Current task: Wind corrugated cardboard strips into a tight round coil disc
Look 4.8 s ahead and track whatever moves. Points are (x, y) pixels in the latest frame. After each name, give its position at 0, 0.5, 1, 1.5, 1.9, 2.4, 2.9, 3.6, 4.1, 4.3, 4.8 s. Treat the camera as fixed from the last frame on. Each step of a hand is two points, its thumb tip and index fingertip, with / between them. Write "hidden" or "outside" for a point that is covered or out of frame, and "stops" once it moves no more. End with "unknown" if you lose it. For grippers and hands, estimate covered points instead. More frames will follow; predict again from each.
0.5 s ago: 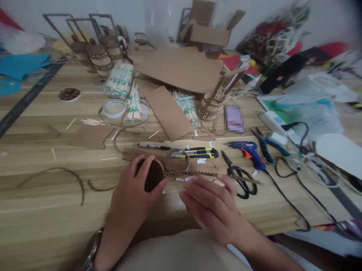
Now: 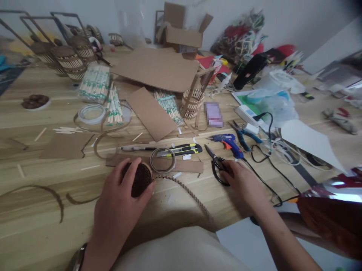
round corrugated cardboard coil disc: (140, 179) (149, 183) (154, 187) (155, 184) (155, 185) (155, 177) (152, 170) (146, 169) (165, 201) (172, 234) (118, 195)
black-handled scissors: (218, 165) (213, 176) (187, 184) (185, 182) (185, 182) (184, 177) (179, 172) (223, 151) stops
narrow corrugated cardboard strip: (187, 189) (196, 201) (202, 205) (203, 203) (203, 204) (199, 202) (186, 199) (186, 199) (197, 185) (148, 160) (113, 162)
left hand: (150, 177)/(141, 160) (159, 186)/(150, 163) (164, 193)/(156, 165) (165, 191)/(157, 164) (168, 193)/(159, 164) (169, 185)/(161, 156) (164, 177)/(156, 153) (155, 173)/(147, 153) (182, 230)/(177, 179) outside/(188, 199) (127, 219)/(133, 171)
right hand: (224, 170)/(222, 165) (204, 183)/(205, 164) (190, 193)/(180, 171) (186, 192)/(179, 172) (187, 192)/(177, 173) (185, 187)/(177, 168) (182, 178)/(175, 166) (225, 152)/(222, 145) (192, 167)/(196, 174) (149, 147)/(161, 158) (143, 234)/(139, 193)

